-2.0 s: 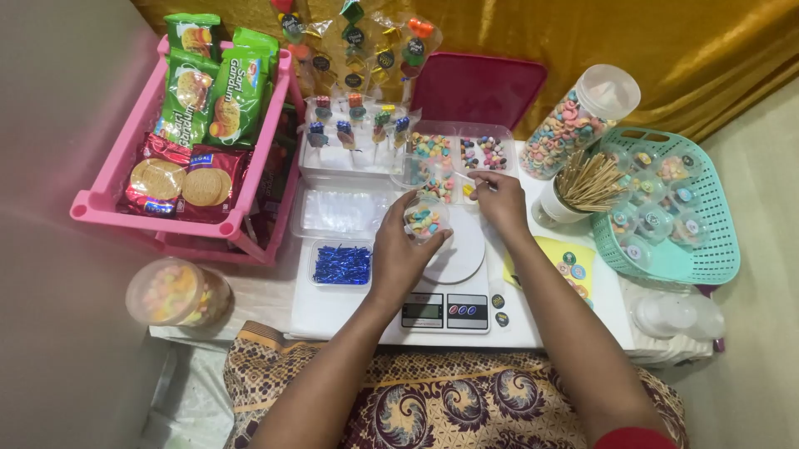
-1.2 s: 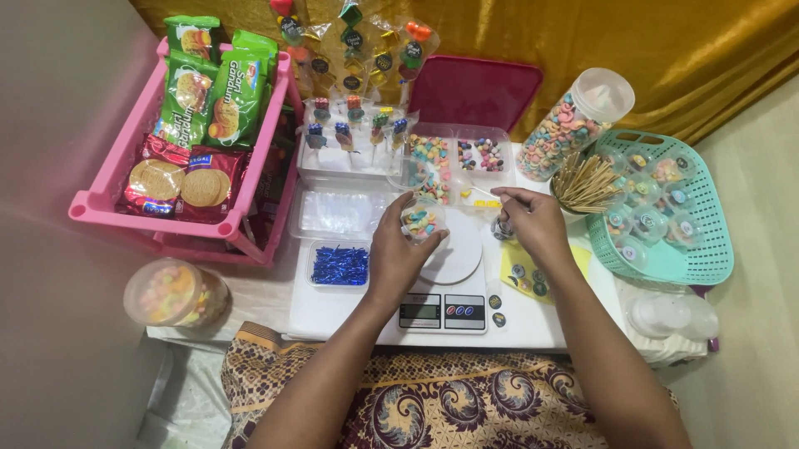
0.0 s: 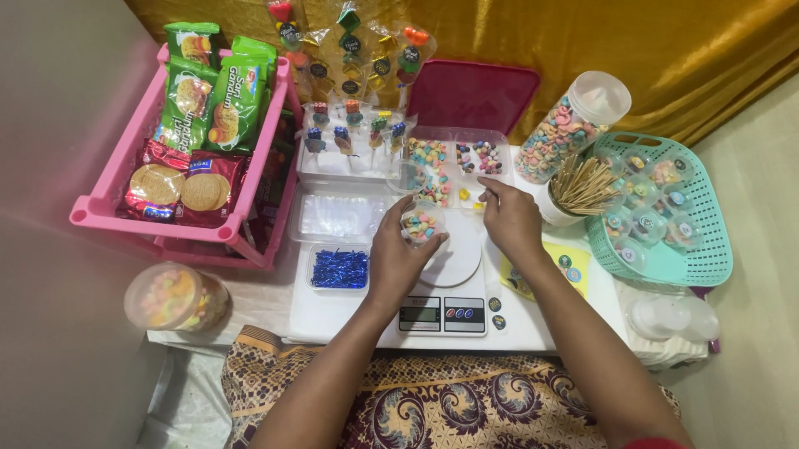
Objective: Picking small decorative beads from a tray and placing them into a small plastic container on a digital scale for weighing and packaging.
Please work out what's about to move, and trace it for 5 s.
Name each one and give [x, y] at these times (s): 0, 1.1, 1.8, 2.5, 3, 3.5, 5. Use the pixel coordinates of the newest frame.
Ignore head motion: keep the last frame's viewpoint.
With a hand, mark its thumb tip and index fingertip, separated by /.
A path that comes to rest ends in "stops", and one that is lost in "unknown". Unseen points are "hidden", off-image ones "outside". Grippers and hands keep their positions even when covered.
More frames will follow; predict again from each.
small clear plastic spoon: [458, 180] [448, 178] [451, 181] [461, 204] [460, 223] [456, 224] [461, 220]
right hand: [494, 197]/[479, 184] [473, 189]/[462, 181] [480, 194]/[468, 186] [507, 221]/[489, 209] [504, 233]/[484, 222] [503, 233]/[484, 224] [513, 233]/[492, 223]

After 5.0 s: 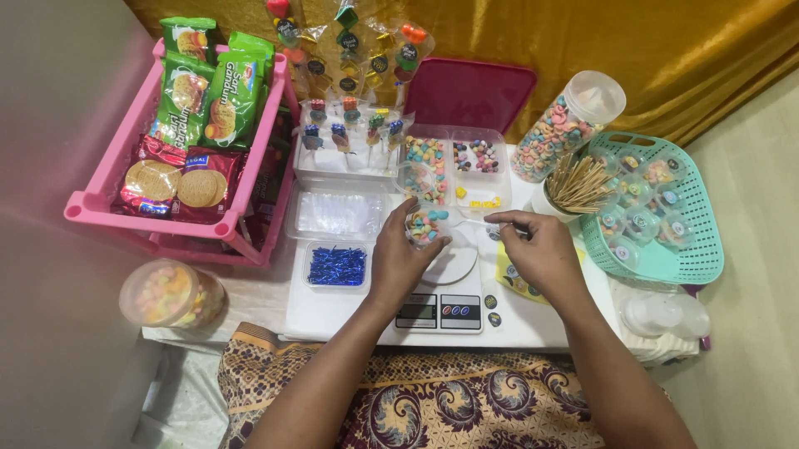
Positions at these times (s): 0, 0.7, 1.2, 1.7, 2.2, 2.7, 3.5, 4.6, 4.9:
small clear plastic spoon: [459, 218] [462, 215] [457, 219] [452, 175] [441, 178] [447, 178] [459, 212] [456, 209] [458, 181]
right hand: [511, 232]/[490, 221] [513, 234]/[492, 220] [505, 233]/[483, 220] [480, 190]/[473, 181] [467, 192]/[459, 184] [476, 194]/[468, 189] [499, 222]/[485, 212] [502, 221]/[485, 210] [492, 194]/[480, 185]

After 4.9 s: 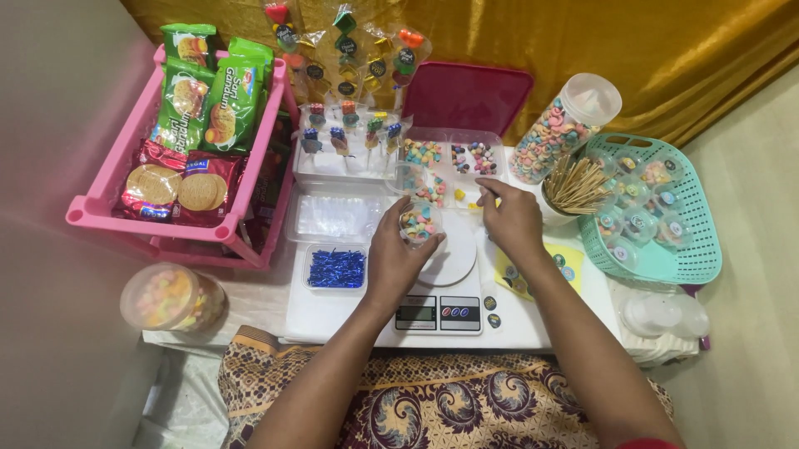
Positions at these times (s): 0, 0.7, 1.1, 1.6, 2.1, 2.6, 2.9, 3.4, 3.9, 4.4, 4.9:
small clear plastic spoon: [456, 182] [444, 182] [447, 181] [447, 181] [442, 183] [447, 185] [449, 187] [461, 214] [455, 220] [447, 227] [475, 186]
right hand: [489, 195]/[478, 186] [466, 193]/[458, 188] [476, 192]/[468, 186] [474, 193]/[467, 188] [467, 195]/[460, 189] [476, 195]/[468, 191] [480, 198]/[472, 194] [504, 223]/[492, 213] [495, 233]/[481, 221] [494, 237]/[474, 231] [505, 201]/[493, 190]

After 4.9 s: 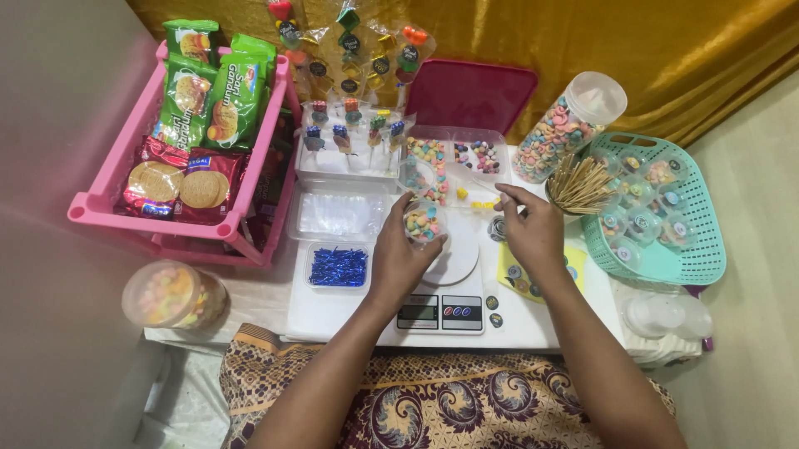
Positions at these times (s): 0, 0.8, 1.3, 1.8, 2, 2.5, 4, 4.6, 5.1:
small clear plastic cup with hinged lid: [422, 224] [419, 220] [428, 223] [447, 231] [452, 232] [453, 236] [446, 252] [455, 266] [454, 270]
left hand: [445, 240]/[409, 194] [441, 239]/[403, 190] [445, 244]/[393, 186] [452, 254]/[430, 202] [453, 250]/[432, 210] [450, 253]/[434, 223] [425, 220]/[434, 259] [447, 235]/[448, 274] [449, 238]/[446, 275]
right hand: [509, 200]/[496, 189] [456, 185]/[458, 177] [469, 178]/[436, 184] [462, 233]/[469, 204] [461, 240]/[467, 212] [462, 248]/[468, 213] [442, 260]/[447, 228] [472, 242]/[461, 261] [459, 244]/[459, 259]

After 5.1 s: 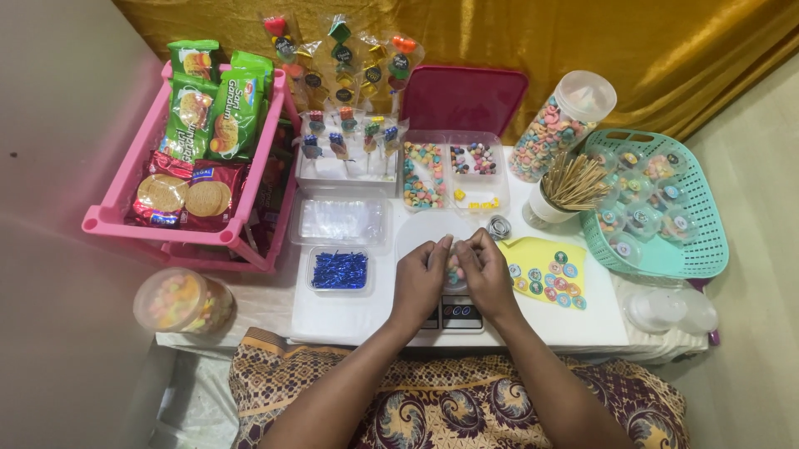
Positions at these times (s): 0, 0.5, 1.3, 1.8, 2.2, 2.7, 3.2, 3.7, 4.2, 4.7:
small clear plastic cup with hinged lid: [454, 269] [455, 267] [453, 263] [419, 239] [416, 236] [388, 216] [385, 210] [446, 242] stops
left hand: [447, 237]/[447, 274] [447, 236]/[447, 272] [442, 235]/[445, 263] [405, 210]/[412, 231] [401, 207]/[409, 228] [368, 198]/[380, 211] [364, 200]/[378, 208] [430, 235]/[433, 242] [398, 208]/[396, 211] [386, 207]/[386, 206]
right hand: [458, 243]/[460, 258] [469, 238]/[464, 256] [471, 235]/[455, 246] [461, 306]/[466, 310] [460, 302]/[463, 309] [487, 264]/[487, 266] [488, 255]/[487, 252] [441, 266]/[460, 218] [434, 261]/[459, 213] [443, 262]/[460, 218]

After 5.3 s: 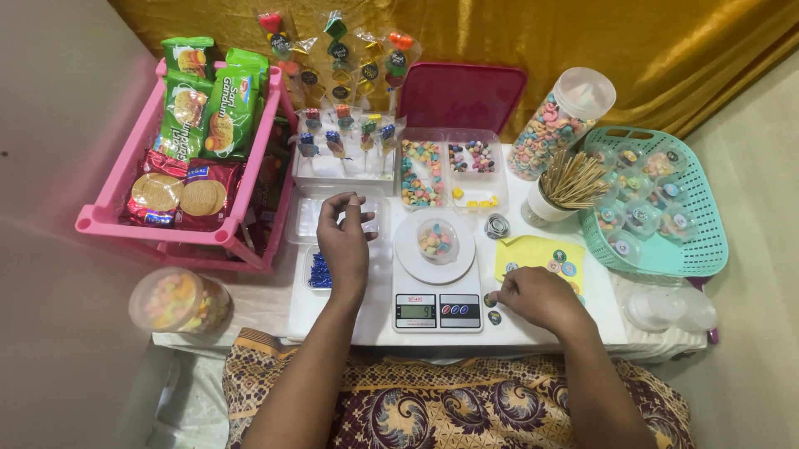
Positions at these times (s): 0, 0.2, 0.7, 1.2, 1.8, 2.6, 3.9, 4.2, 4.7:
small clear plastic cup with hinged lid: [437, 241] [437, 241] [437, 241] [437, 241] [437, 241] [434, 240] [451, 248] stops
round blue-grey sticker: [512, 268] [512, 268] [512, 268] [512, 268] [512, 268] [513, 266] [463, 250] [464, 251] [454, 248]
left hand: [354, 199]/[355, 195] [355, 199]/[356, 195] [356, 200]/[356, 195] [370, 202]/[370, 197] [425, 231]/[417, 218] [450, 257]/[424, 216] [456, 277]/[455, 214] stops
right hand: [500, 295]/[509, 300] [479, 297]/[491, 310] [452, 305]/[468, 320] [457, 304]/[464, 318] [515, 270]/[513, 261] [521, 263]/[514, 260] [464, 256]/[462, 243] [466, 252]/[470, 247] [461, 250]/[462, 242]

